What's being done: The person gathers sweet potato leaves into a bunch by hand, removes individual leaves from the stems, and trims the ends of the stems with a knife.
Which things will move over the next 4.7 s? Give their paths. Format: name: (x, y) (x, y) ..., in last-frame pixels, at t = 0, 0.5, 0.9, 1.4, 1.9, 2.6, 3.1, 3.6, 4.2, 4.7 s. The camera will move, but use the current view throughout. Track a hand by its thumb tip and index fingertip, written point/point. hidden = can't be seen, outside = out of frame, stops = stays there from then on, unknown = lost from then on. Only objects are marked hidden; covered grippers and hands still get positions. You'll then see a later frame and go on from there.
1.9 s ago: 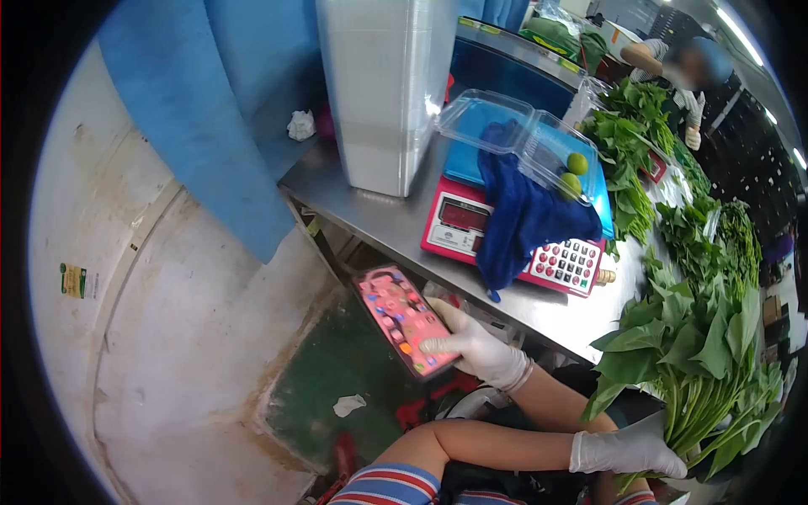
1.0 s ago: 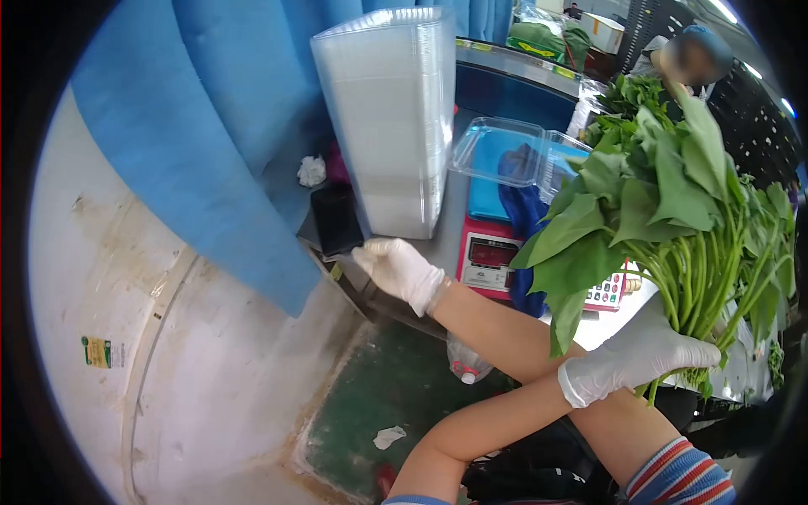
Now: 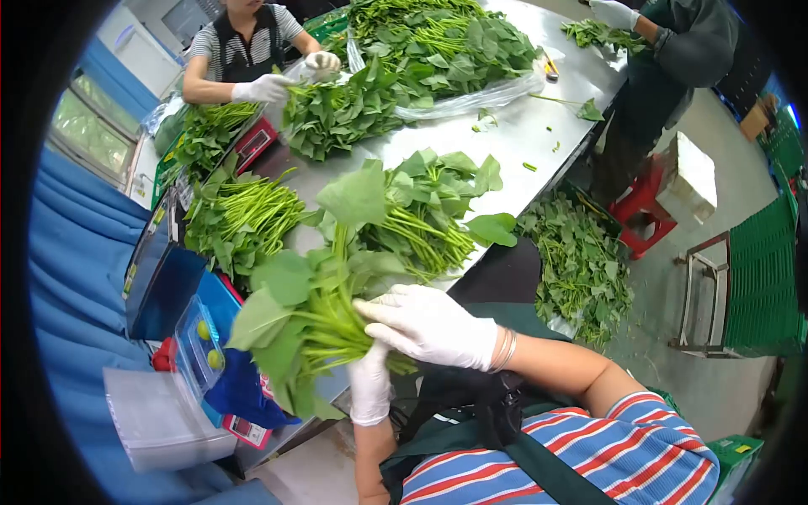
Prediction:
large bunch of sweet potato leaves: (322, 309) (272, 290) (281, 281) (301, 277) (311, 275) (294, 341) (284, 323) (280, 330) (282, 312) (298, 308)
sweet potato sprig: hidden (404, 172) (381, 148) (307, 238) (355, 198) (295, 271) (287, 247) (285, 253) (285, 244) hidden
sweet potato sprig: hidden hidden hidden hidden hidden hidden hidden hidden (371, 197) (338, 228)
left hand: (382, 329)/(360, 306) (325, 289)/(316, 285) (331, 281)/(329, 284) (361, 274)/(358, 267) (372, 277)/(369, 264) (337, 332)/(335, 330) (323, 298)/(325, 291) (328, 317)/(326, 313) (324, 302)/(318, 291) (347, 293)/(340, 281)
right hand: (376, 332)/(369, 310) (446, 208)/(450, 198) (411, 227)/(414, 211) (384, 277)/(380, 266) (401, 262)/(397, 276) (451, 393)/(462, 382) (548, 380)/(550, 370) (552, 309)/(551, 310) (421, 233)/(424, 231) (396, 283)/(397, 272)

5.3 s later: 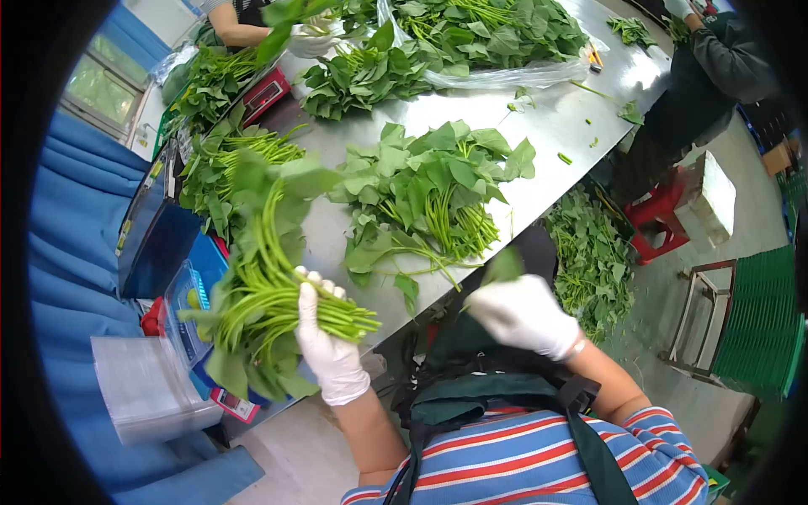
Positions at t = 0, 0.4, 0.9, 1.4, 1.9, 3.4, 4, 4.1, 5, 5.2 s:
large bunch of sweet potato leaves: (265, 297) (287, 289) (297, 277) (286, 273) (297, 256) (314, 255) (319, 249) (318, 248) (321, 251) (333, 246)
sweet potato sprig: hidden hidden hidden hidden hidden (513, 136) (484, 148) (494, 154) (537, 156) (533, 143)
left hand: (304, 287)/(303, 267) (322, 296)/(322, 255) (340, 283)/(336, 248) (327, 283)/(326, 264) (358, 274)/(360, 262) (351, 274)/(350, 259) (367, 266)/(359, 254) (367, 268)/(359, 255) (364, 272)/(357, 262) (375, 268)/(368, 258)
right hand: (483, 310)/(481, 310) (442, 247)/(460, 240) (466, 247)/(472, 234) (560, 212)/(567, 198) (442, 211)/(442, 196) (532, 151)/(540, 142) (505, 198)/(509, 155) (516, 195)/(515, 160) (518, 185)/(530, 191) (544, 205)/(538, 205)

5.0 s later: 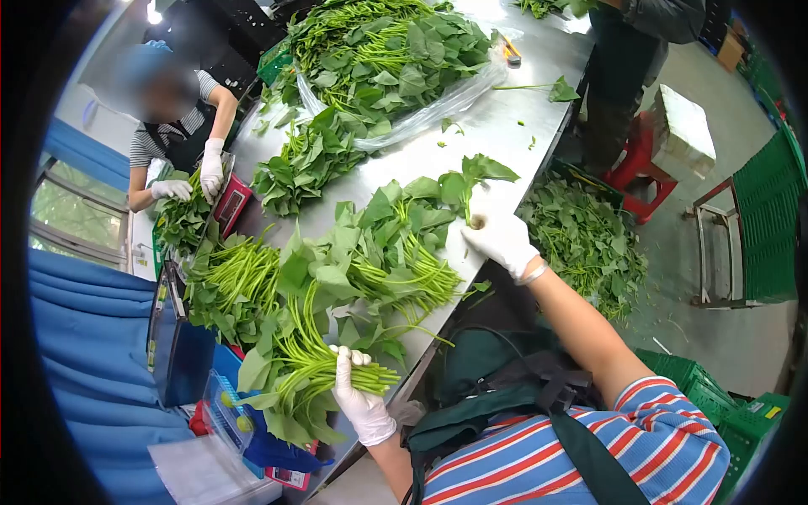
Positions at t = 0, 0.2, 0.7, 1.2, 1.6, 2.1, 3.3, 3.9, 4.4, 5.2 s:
large bunch of sweet potato leaves: (303, 347) (312, 340) (318, 339) (328, 336) (340, 335) (354, 332) (302, 344) (276, 344) (269, 360) (272, 376)
sweet potato sprig: (470, 189) (451, 188) (426, 223) (345, 293) hidden hidden hidden hidden hidden hidden
left hand: (342, 354)/(335, 347) (350, 348)/(343, 341) (360, 346)/(352, 334) (383, 351)/(372, 331) (388, 355)/(382, 334) (397, 352)/(381, 340) (298, 369)/(308, 358) (291, 373)/(306, 353) (280, 359)/(286, 348) (310, 365)/(309, 353)
right hand: (459, 226)/(477, 224) (480, 244)/(476, 244) (459, 295)/(456, 287) (398, 361)/(399, 352) (401, 355)/(423, 359) (385, 358)/(371, 306) (335, 330)/(347, 357) (371, 393)/(401, 400) (374, 386)/(354, 365) (385, 340)/(379, 336)

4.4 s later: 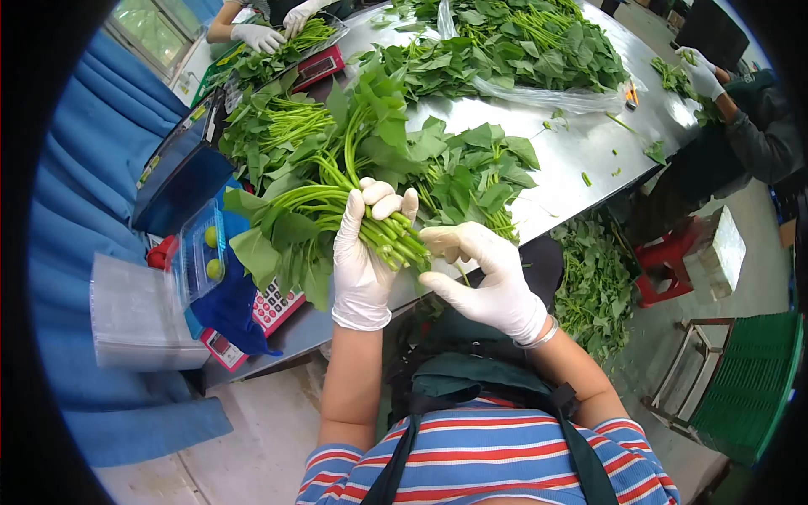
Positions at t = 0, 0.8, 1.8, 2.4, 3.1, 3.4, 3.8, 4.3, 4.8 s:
large bunch of sweet potato leaves: (335, 189) (327, 207) (371, 195) (470, 219) (374, 81) (283, 77) (283, 127) (284, 127) (275, 137)
left hand: (349, 194)/(363, 188) (383, 215)/(386, 205) (445, 226)/(441, 220) (482, 295)/(496, 277) (349, 286)/(338, 274) (342, 281)/(337, 274) stops
right hand: (432, 273)/(431, 239) (463, 236)/(454, 231) (589, 250)/(587, 251) (477, 270)/(472, 241) (392, 107)/(387, 97) (315, 97)/(295, 88) (303, 125)/(297, 116) (298, 109)/(292, 103) (287, 129)/(275, 104)

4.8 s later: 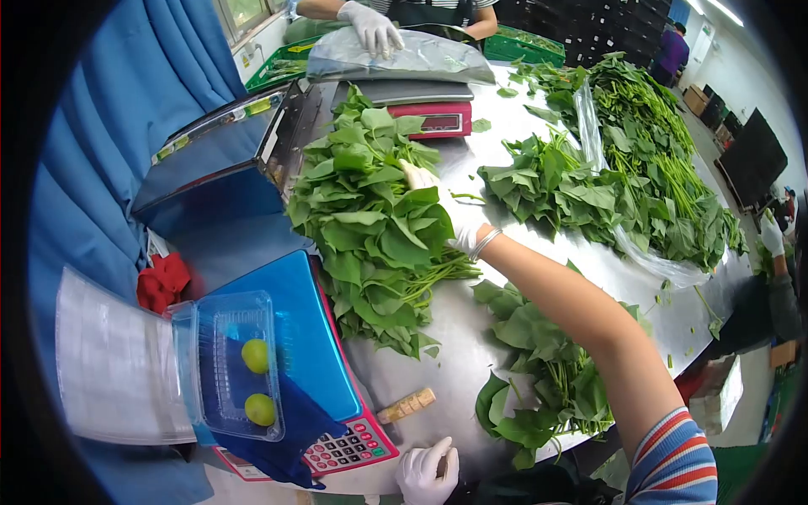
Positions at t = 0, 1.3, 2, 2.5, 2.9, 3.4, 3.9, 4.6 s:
left hand: (452, 454)/(448, 445) (454, 452)/(452, 445) (450, 450)/(448, 444) (450, 450)/(449, 444) (451, 456)/(451, 450) (513, 438)/(512, 428) (575, 378)/(567, 373) (627, 431)/(633, 417)
right hand: (404, 213)/(398, 166) (452, 157)/(460, 143) (385, 160)/(385, 131) (442, 167)/(430, 158) (604, 269)/(586, 257) (624, 446)/(617, 440) (618, 462)/(613, 457) (626, 452)/(629, 432)

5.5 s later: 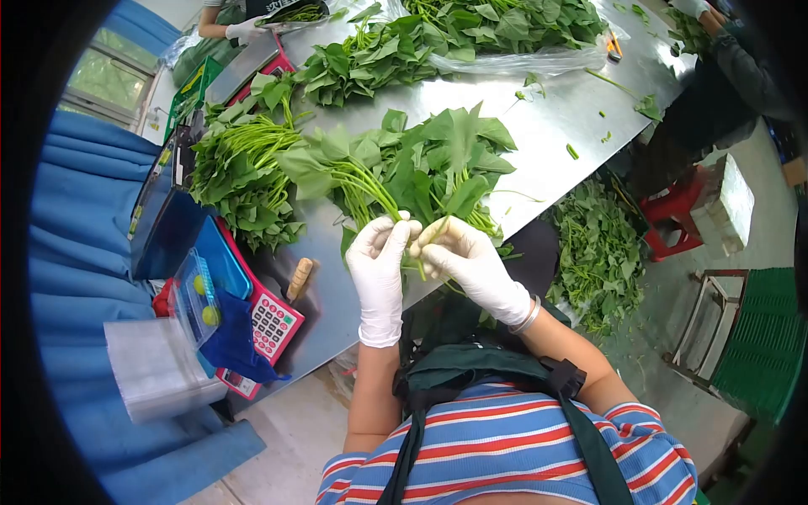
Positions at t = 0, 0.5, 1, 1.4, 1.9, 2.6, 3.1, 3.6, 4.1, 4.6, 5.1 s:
small bunch of sweet potato sprigs: (353, 181) (335, 185) (359, 183) (380, 182) (281, 226) (310, 194) (378, 203) (384, 188) (346, 180) (359, 192) (348, 204)
thin leafy sweet potato stem: hidden hidden hidden hidden hidden hidden hidden (522, 118) (548, 135) stops
left hand: (402, 226)/(404, 219) (376, 214)/(378, 202) (412, 226)/(410, 214) (429, 247)/(424, 237) (331, 223)/(319, 233) (379, 214)/(359, 242) (422, 222)/(433, 222) (428, 222)/(420, 215) (363, 239)/(373, 219) (411, 236)/(431, 231) (425, 234)/(433, 224)
right hand: (428, 253)/(421, 246) (479, 218)/(460, 208) (440, 250)/(441, 258) (433, 283)/(441, 276) (513, 215)/(540, 178) (411, 250)/(414, 239) (444, 226)/(441, 217) (525, 181)/(545, 157) (433, 260)/(422, 257) (439, 283)/(433, 284) (453, 260)/(459, 246)

